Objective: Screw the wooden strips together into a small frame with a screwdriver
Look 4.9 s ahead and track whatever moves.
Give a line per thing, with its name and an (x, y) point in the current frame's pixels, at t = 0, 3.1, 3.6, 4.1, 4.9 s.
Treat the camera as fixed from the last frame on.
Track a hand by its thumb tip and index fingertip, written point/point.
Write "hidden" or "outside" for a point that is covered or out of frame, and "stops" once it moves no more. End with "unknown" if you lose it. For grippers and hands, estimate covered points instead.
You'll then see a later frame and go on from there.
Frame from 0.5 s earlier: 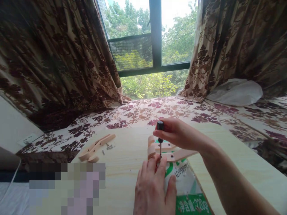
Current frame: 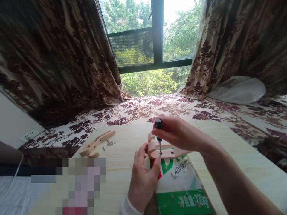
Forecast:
small black-handled screwdriver: (159, 136) hidden (191, 191) (183, 192) (180, 187)

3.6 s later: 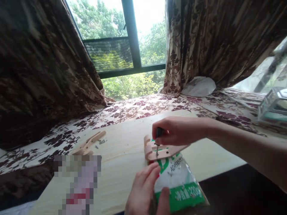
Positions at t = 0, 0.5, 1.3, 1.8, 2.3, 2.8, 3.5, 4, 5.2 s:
small black-handled screwdriver: (158, 140) (156, 144) (154, 142) (153, 144) (155, 145) (155, 142) (153, 140) stops
left hand: (165, 190)/(162, 166) (173, 171)/(162, 157) (170, 168)/(159, 155) stops
right hand: (160, 142)/(158, 143) (149, 147)/(149, 140) (148, 143)/(147, 134) (147, 145)/(145, 136) (151, 147)/(148, 138) (151, 141)/(149, 133) (147, 138)/(146, 130) (148, 137)/(146, 129) (148, 136)/(147, 127)

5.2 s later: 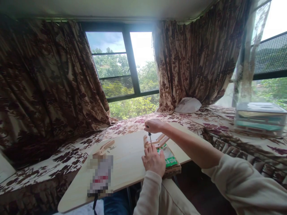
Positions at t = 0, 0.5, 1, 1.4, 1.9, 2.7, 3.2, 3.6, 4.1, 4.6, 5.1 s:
small black-handled screwdriver: (149, 134) (149, 134) (149, 134) (148, 135) (148, 134) (149, 135) (151, 134) (150, 133) (152, 133) (164, 142) (162, 147)
left hand: (160, 151)/(154, 145) (160, 151)/(154, 145) (158, 152)/(152, 145) (160, 152)/(154, 146) (160, 151)/(154, 146) (159, 151)/(153, 145) (161, 157)/(155, 149) (162, 160)/(157, 150) (157, 158)/(155, 152) (148, 145)/(145, 143) (148, 144)/(146, 141)

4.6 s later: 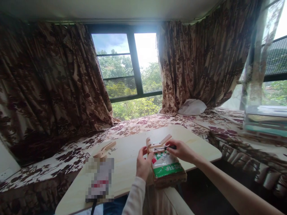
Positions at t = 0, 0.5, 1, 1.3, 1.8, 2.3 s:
small black-handled screwdriver: (168, 147) (165, 152) (163, 151) (163, 150) (169, 156) (161, 149)
left hand: (150, 150)/(147, 147) (151, 148)/(148, 145) (151, 148)/(149, 145) (151, 148)/(149, 145) (149, 152)/(147, 149) (146, 183)/(145, 171)
right hand: (167, 149)/(165, 148) (164, 152)/(161, 151) (162, 152)/(158, 151) (162, 151)/(158, 151) (166, 159)/(164, 158) (161, 152)/(160, 150)

